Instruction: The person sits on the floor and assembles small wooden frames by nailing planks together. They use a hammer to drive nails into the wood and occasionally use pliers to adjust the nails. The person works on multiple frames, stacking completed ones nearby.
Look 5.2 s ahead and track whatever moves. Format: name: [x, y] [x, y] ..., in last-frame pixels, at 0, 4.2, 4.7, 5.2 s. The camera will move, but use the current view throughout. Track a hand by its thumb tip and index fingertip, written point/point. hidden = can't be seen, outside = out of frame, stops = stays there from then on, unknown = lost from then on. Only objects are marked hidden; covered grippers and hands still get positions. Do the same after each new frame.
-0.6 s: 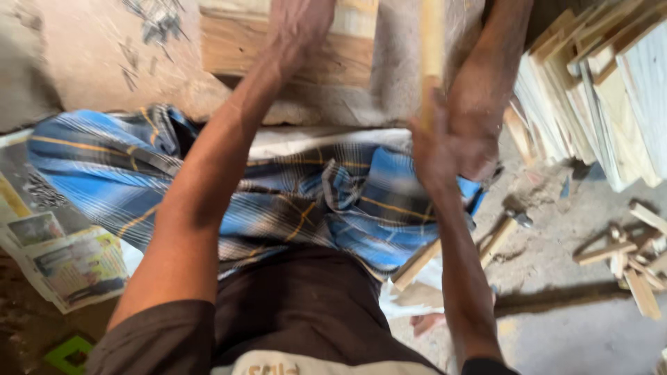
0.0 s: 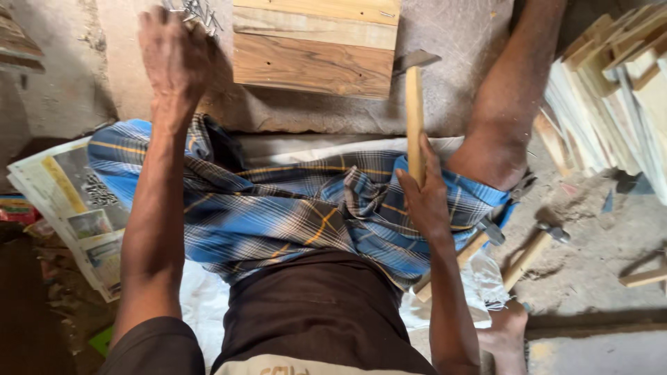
wooden-handled cross-peen hammer: [415, 115] [428, 89] [476, 81] [426, 142]
wooden box with striped plank base: [315, 42] [305, 58] [315, 61] [306, 48]
left hand: [192, 30]/[182, 27] [337, 31]/[331, 35] [337, 39]/[332, 39] [340, 72]/[339, 14]
right hand: [399, 172]/[425, 135] [427, 148]/[447, 114] [432, 149]/[447, 132] [401, 193]/[430, 165]

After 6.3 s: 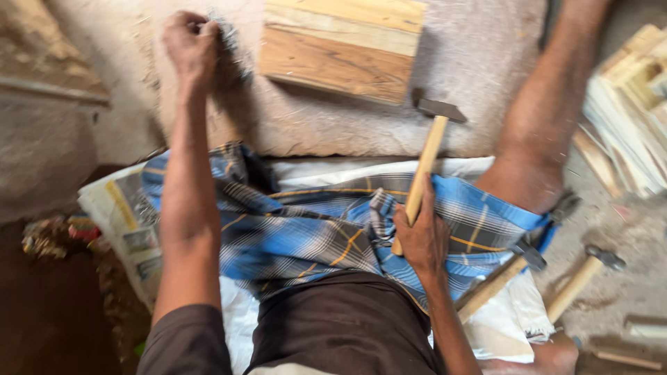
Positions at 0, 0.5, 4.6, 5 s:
wooden-handled cross-peen hammer: [425, 167] [431, 168] [424, 197] [424, 197]
wooden box with striped plank base: [342, 44] [342, 44] hidden [306, 39]
left hand: [217, 23]/[206, 23] [203, 15]/[205, 16] unknown
right hand: [397, 209]/[430, 175] [405, 204]/[440, 173] [545, 240]/[562, 234] [517, 219]/[554, 225]

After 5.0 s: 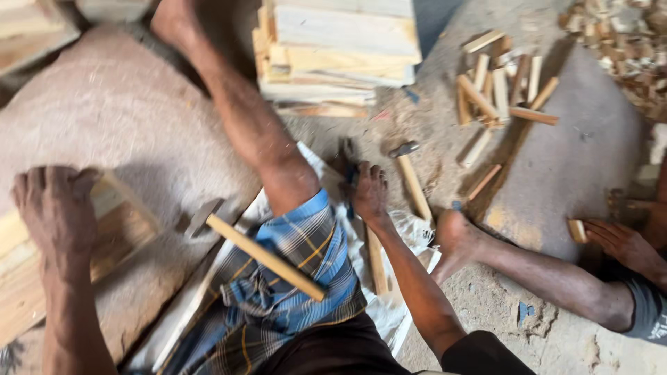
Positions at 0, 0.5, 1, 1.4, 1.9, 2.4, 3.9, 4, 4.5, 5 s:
wooden box with striped plank base: [63, 255] [61, 264] [46, 254] [47, 252] [35, 251] [81, 252] [35, 248] [32, 257] [55, 248] [53, 256]
blue-handled pliers: [349, 172] [354, 173] [349, 176] [355, 168] [340, 162] [259, 238] [147, 197] [138, 195] [199, 183] [365, 193]
left hand: [88, 186]/[76, 194] [131, 184]/[100, 194] [141, 181]/[108, 188] [133, 184]/[79, 171] [121, 180]/[84, 171] [146, 188]/[97, 199] [104, 208]/[62, 178] [99, 215]/[50, 181] [77, 201]/[55, 187] [131, 272]/[78, 189]
right hand: [344, 186]/[363, 167] [346, 189]/[359, 173] [348, 192]/[361, 184] [360, 182]/[361, 179] [333, 191]/[347, 183] [268, 250]/[261, 242] [152, 186]/[150, 200] [164, 206]/[162, 201] [235, 208]/[215, 182] [360, 208]/[366, 199]

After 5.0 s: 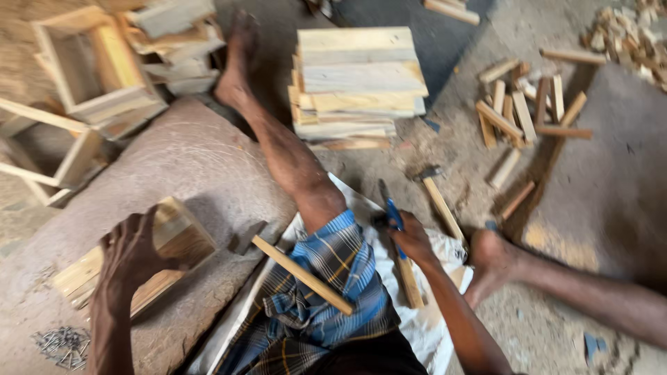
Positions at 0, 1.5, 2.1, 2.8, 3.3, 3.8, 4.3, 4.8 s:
wooden-handled cross-peen hammer: [295, 270] [302, 225] [297, 263] [302, 279] stops
wooden box with striped plank base: [135, 260] [190, 248] [188, 252] [173, 241] [124, 157] [103, 35] stops
blue-handled pliers: [392, 214] [360, 234] stops
left hand: [189, 277]/[158, 208] [143, 272]/[117, 265] [175, 267]/[137, 260] [172, 293]/[112, 275] [183, 281]/[148, 272] [201, 283]/[172, 272] [196, 278]/[173, 267] [189, 273]/[167, 265]
right hand: [388, 229]/[394, 220] [303, 244]/[296, 206] [292, 277]/[281, 239] [258, 277]/[237, 264] [229, 184]/[208, 180] [226, 99]/[209, 74] [281, 161]/[283, 140] [275, 172]/[283, 133]

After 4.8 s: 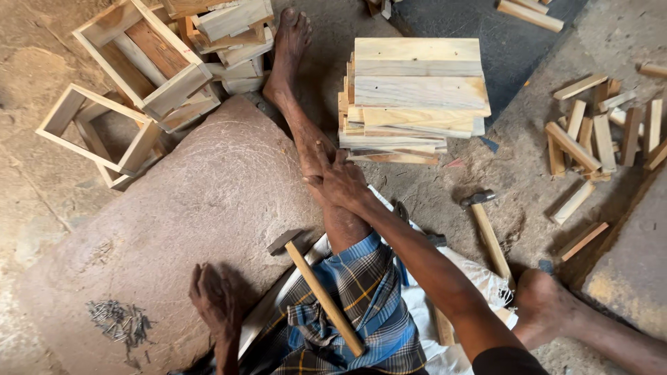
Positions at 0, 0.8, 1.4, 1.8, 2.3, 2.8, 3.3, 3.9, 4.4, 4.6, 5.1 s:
wooden-handled cross-peen hammer: [319, 292] [319, 292] [319, 292] [319, 292] [319, 292] [319, 292] [319, 292] [324, 276] [283, 202] [266, 203] [235, 274]
open rectangular wooden frame: [97, 129] [127, 147] [118, 138] [188, 230] [212, 240] [201, 272] [209, 242] [192, 252] [210, 255] stops
left hand: [225, 274]/[207, 265] [162, 194]/[140, 174] [135, 178]/[126, 168] [218, 282]/[222, 272] [192, 253]/[178, 243] [196, 291]/[164, 285] [171, 294]/[140, 289] [203, 242]/[179, 226] [210, 241]/[202, 226] [212, 238]/[207, 223] [258, 214]/[251, 201]
right hand: [305, 182]/[315, 143] [309, 176]/[321, 136] [307, 167]/[319, 130] [310, 163]/[317, 131] [307, 172]/[308, 155] [261, 276]/[264, 241] [243, 249]/[244, 217] [313, 288]/[305, 250] [287, 243]/[279, 218] [286, 239]/[276, 212] [270, 311]/[255, 282]

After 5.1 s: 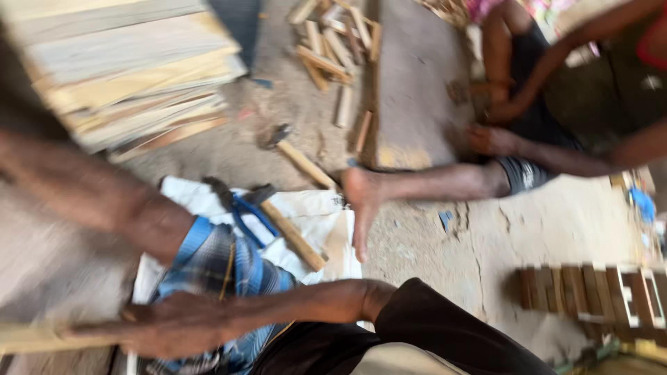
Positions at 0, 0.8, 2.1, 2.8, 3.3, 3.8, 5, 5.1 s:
wooden-handled cross-peen hammer: [52, 337] [130, 283] [190, 300] stops
pale wooden plank panel: [125, 36] [125, 36] [125, 36] [125, 36] [211, 35] [210, 10] outside outside
left hand: [52, 238]/[26, 223] outside outside outside outside outside outside outside
right hand: [143, 347]/[98, 328] [164, 321]/[121, 298] [164, 304]/[155, 284] [152, 156]/[160, 125] [239, 54]/[252, 35] [250, 34]/[244, 25] [14, 222]/outside outside

